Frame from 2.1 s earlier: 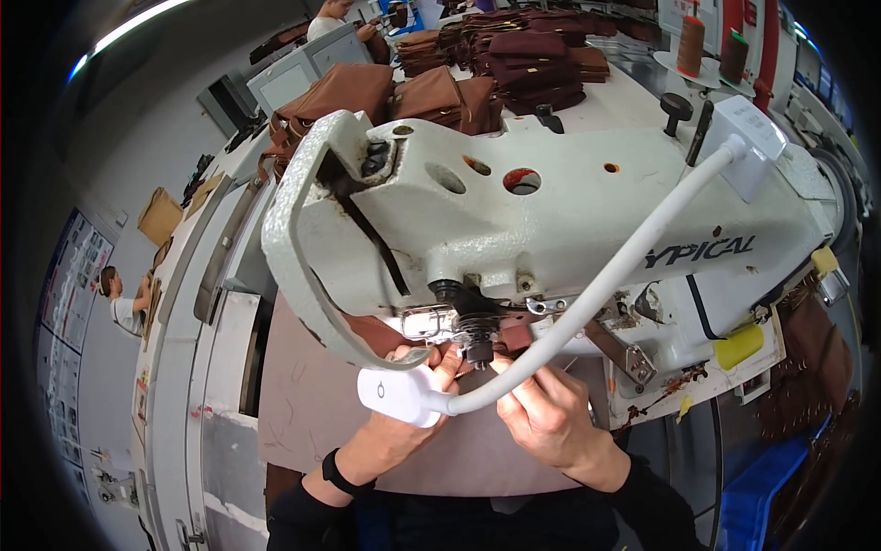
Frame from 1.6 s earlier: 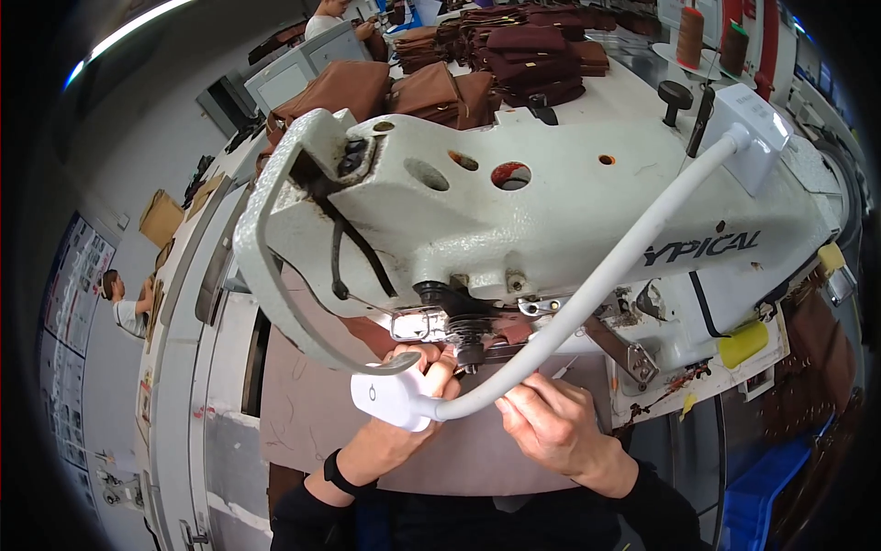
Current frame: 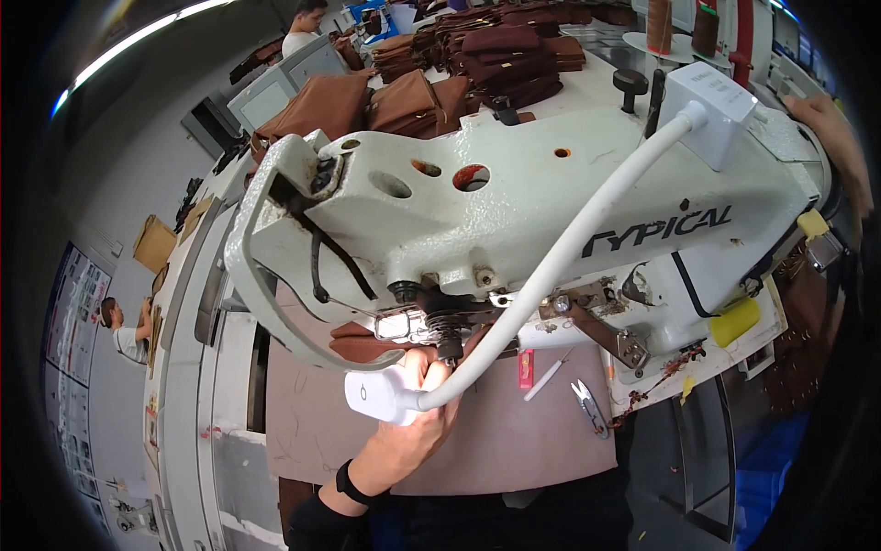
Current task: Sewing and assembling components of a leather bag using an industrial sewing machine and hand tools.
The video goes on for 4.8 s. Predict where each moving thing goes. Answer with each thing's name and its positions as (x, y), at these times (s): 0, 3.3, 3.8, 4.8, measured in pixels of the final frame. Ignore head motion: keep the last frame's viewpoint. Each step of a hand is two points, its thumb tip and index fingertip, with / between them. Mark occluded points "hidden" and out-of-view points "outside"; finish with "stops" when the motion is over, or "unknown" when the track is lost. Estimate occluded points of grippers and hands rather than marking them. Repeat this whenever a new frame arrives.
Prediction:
brown leather bag piece: (385, 347) (379, 356) (440, 372) (433, 363)
left hand: (444, 381)/(453, 353) (440, 384)/(443, 361) (439, 407)/(450, 372) (447, 406)/(445, 373)

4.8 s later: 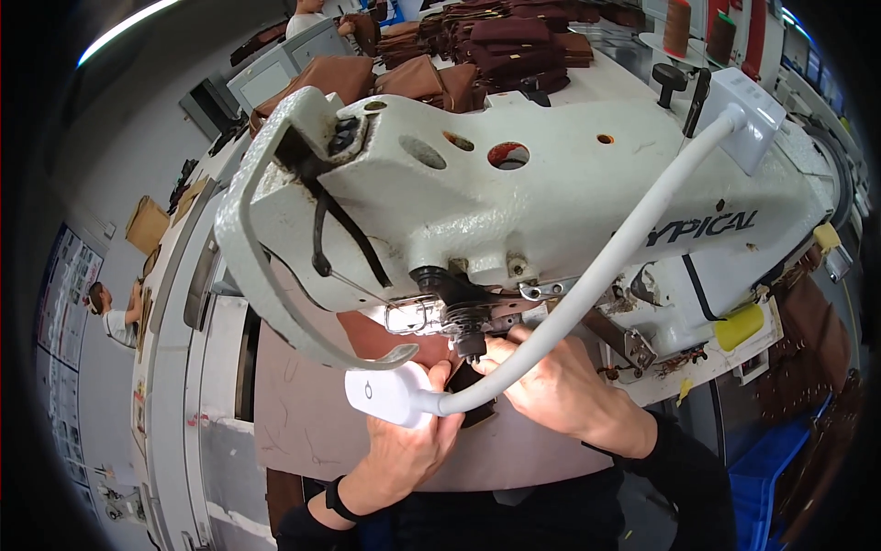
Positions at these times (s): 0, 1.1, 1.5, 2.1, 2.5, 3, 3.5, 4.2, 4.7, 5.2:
brown leather bag piece: (434, 355) (432, 355) (432, 355) (433, 356) (432, 357) (435, 361) (421, 351) (461, 389) stops
left hand: (446, 401)/(446, 367) (435, 394)/(447, 361) (439, 394)/(443, 364) (439, 397)/(442, 370) (437, 396)/(446, 378) (435, 411)/(444, 382) (434, 384)/(445, 352) (424, 383)/(445, 348) (417, 383)/(441, 342) (408, 378)/(440, 340)
right hand: (486, 370)/(478, 341) (484, 365)/(473, 342) (484, 368)/(469, 341) (486, 367)/(471, 343) (485, 369)/(470, 348) (482, 369)/(477, 351) (484, 359)/(483, 348) stops

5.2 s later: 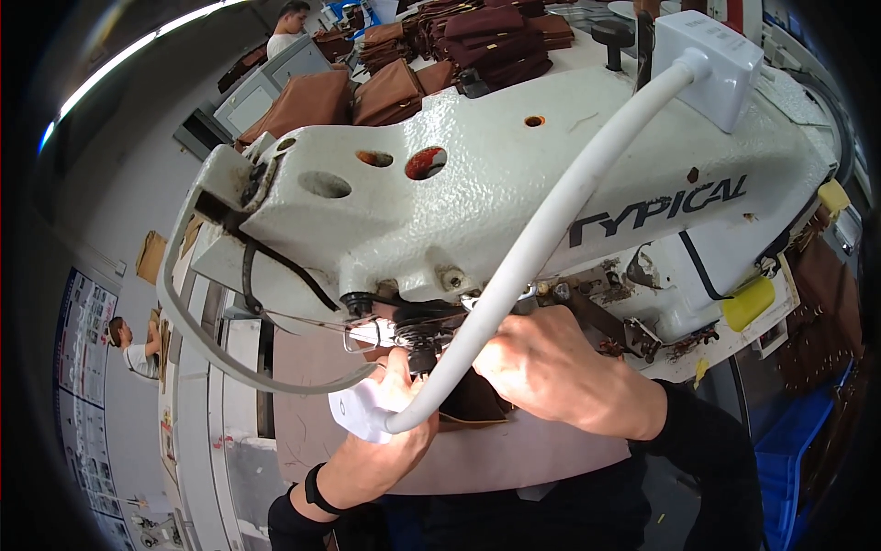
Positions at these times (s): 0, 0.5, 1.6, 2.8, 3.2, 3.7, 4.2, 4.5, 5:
brown leather bag piece: (463, 395) (462, 392) (420, 364) (419, 358) (450, 371) (460, 373) (459, 378) (457, 386) (465, 389)
left hand: (409, 385)/(435, 346) (414, 393)/(435, 351) (430, 398)/(433, 358) (433, 404)/(440, 356) (434, 396)/(437, 349) (449, 401)/(448, 355) (443, 367)/(437, 350) (443, 360)/(432, 360) (447, 366)/(429, 370)

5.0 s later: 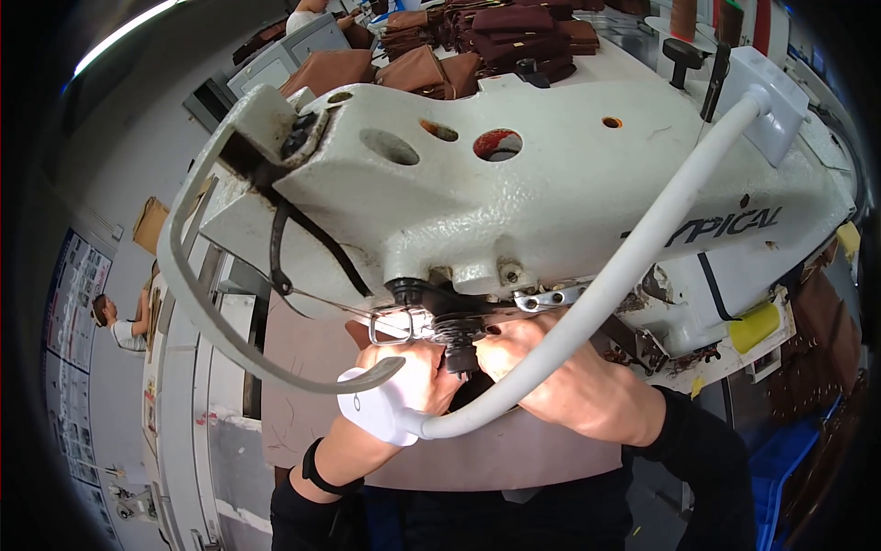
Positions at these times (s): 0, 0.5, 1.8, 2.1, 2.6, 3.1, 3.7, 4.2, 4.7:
brown leather bag piece: (471, 387) (459, 385) (422, 348) (424, 347) (480, 388) stops
left hand: (454, 362)/(434, 364) (437, 389)/(441, 349) (446, 382)/(456, 352) (442, 385)/(455, 349) (435, 381)/(458, 345) (438, 384)/(462, 347) (438, 382)/(453, 348) stops
right hand: (483, 366)/(474, 336) (482, 359)/(484, 346) (491, 359)/(490, 343) (495, 346)/(495, 329) (488, 323)/(506, 332) (481, 332)/(485, 325) (499, 349)/(501, 320) (495, 350)/(486, 337) (493, 349)/(489, 339)

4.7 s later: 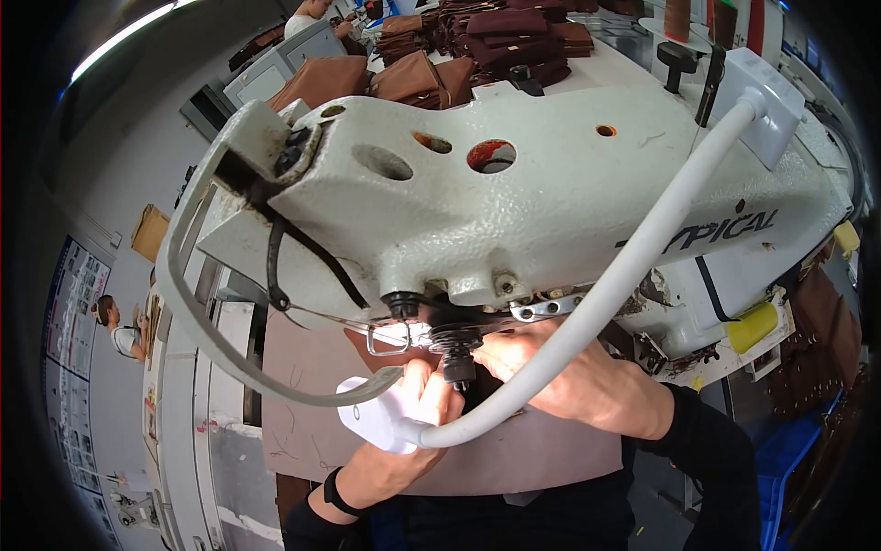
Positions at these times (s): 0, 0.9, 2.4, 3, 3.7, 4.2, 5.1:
brown leather bag piece: (475, 390) (415, 354) (444, 377) (467, 375) (464, 384) stops
metal thread snips: hidden hidden (477, 372) (519, 349) hidden hidden hidden
left hand: (437, 392)/(449, 358) (448, 393)/(456, 353) (430, 370)/(415, 341) (469, 408)/(453, 365) (429, 397)/(444, 363) stops
right hand: (491, 354)/(487, 344) (494, 354)/(493, 347) (447, 379)/(458, 371) (489, 366)/(475, 334) (486, 365)/(485, 344) (488, 356)/(490, 350) (486, 357)/(490, 351)

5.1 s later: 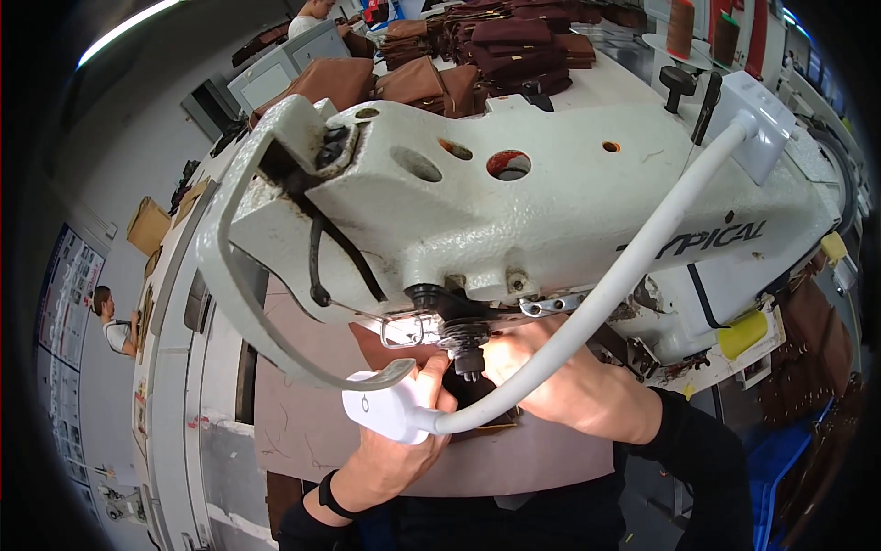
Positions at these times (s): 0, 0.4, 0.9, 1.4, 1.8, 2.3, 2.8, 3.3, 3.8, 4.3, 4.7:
brown leather bag piece: (463, 388) (461, 384) (467, 380) (469, 382) (474, 397) (474, 402) (460, 410) (440, 426) (433, 427) (437, 432) (426, 438)
left hand: (429, 391)/(440, 360) (437, 387)/(449, 355) (448, 393)/(454, 356) (451, 393)/(454, 353) (453, 392)/(455, 351) (460, 387)/(459, 351) (446, 373)/(441, 361) (427, 342)/(405, 350) (426, 345)/(411, 346) (432, 348)/(425, 339) (433, 352)/(428, 330)
right hand: (485, 358)/(489, 352) (482, 359)/(483, 347) (503, 382)/(488, 337) (502, 376)/(471, 337) (490, 399)/(484, 370) (492, 400)/(485, 374) (488, 378)/(489, 364) (462, 385)/(463, 386) (452, 377)/(457, 357) (456, 379)/(460, 359) (481, 354)/(480, 350)

